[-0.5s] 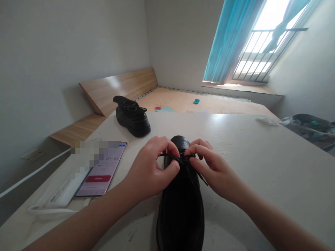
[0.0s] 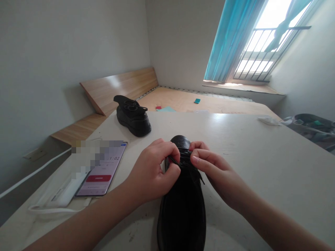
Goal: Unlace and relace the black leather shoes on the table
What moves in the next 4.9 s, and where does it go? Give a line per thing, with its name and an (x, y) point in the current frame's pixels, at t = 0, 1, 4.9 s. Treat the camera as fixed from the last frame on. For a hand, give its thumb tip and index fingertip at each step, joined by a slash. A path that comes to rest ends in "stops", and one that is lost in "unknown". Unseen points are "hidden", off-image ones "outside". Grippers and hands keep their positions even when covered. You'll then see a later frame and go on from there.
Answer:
black leather shoe: (182, 199) (185, 196) outside
left hand: (171, 165)/(175, 166) (171, 160)/(172, 160) (167, 164)/(179, 153)
right hand: (190, 157)/(193, 171) (194, 148)/(200, 165) (251, 164)/(249, 151)

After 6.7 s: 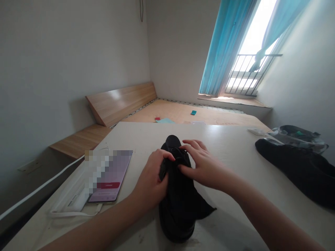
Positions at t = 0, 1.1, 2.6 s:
black insole: (193, 197) hidden (196, 161)
left hand: (169, 170)/(174, 163) (170, 173)/(174, 148) unknown

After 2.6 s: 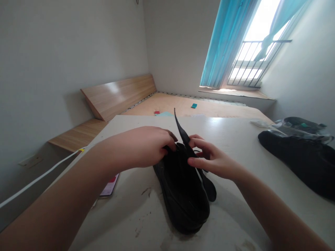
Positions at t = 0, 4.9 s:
right hand: (187, 160)/(192, 157) (160, 212)/(189, 211)

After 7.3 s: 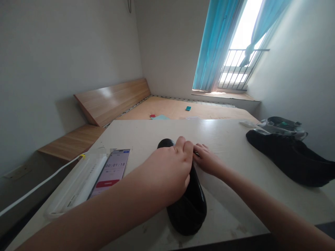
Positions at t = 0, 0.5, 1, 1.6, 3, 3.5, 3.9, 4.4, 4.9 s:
black shoelace: (197, 153) (171, 132) (172, 140) (174, 123) (159, 102) (147, 102) (146, 151) (195, 149) (196, 149)
right hand: (191, 152)/(193, 155) (172, 126)/(178, 134) (176, 133)/(179, 144) (190, 119)/(192, 131) (226, 115)/(229, 116) (240, 123)/(235, 123) (222, 122)/(220, 123) (189, 132)/(190, 139) (193, 157)/(192, 164)

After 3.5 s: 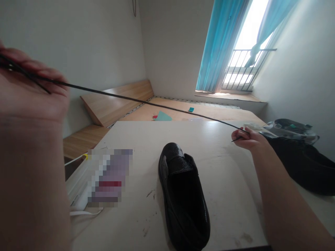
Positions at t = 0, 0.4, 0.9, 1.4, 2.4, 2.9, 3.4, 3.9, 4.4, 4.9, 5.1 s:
black shoelace: (149, 103) (148, 152) (197, 152) (198, 152) (193, 153) (190, 152) (199, 154) (192, 153) (194, 156) (196, 160) (196, 161)
right hand: (244, 125)/(239, 125) (226, 125)/(223, 125) (191, 135)/(191, 141) (195, 160)/(194, 167) (193, 161)/(193, 166) (193, 155)/(187, 153) (198, 179)/(192, 171) (195, 157)/(195, 160) (190, 154)/(191, 159) (187, 157)/(191, 164) (194, 150)/(189, 152)

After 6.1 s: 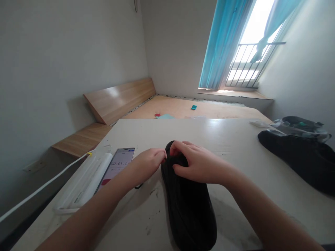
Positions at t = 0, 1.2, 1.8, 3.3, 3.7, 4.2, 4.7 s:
black shoelace: (139, 186) (135, 185) (170, 156) (159, 158) (172, 149) stops
left hand: (165, 154)/(162, 165) (166, 156)/(161, 161) (170, 156)/(161, 164) (175, 157)/(174, 156) (174, 154)/(174, 148) (173, 154)/(174, 150) (172, 153)/(171, 150)
right hand: (177, 166)/(173, 159) (175, 168)/(172, 158) (173, 158)/(172, 158) (169, 149)/(183, 158) (179, 147)/(175, 157) (180, 141)/(177, 154) (175, 152)/(178, 162)

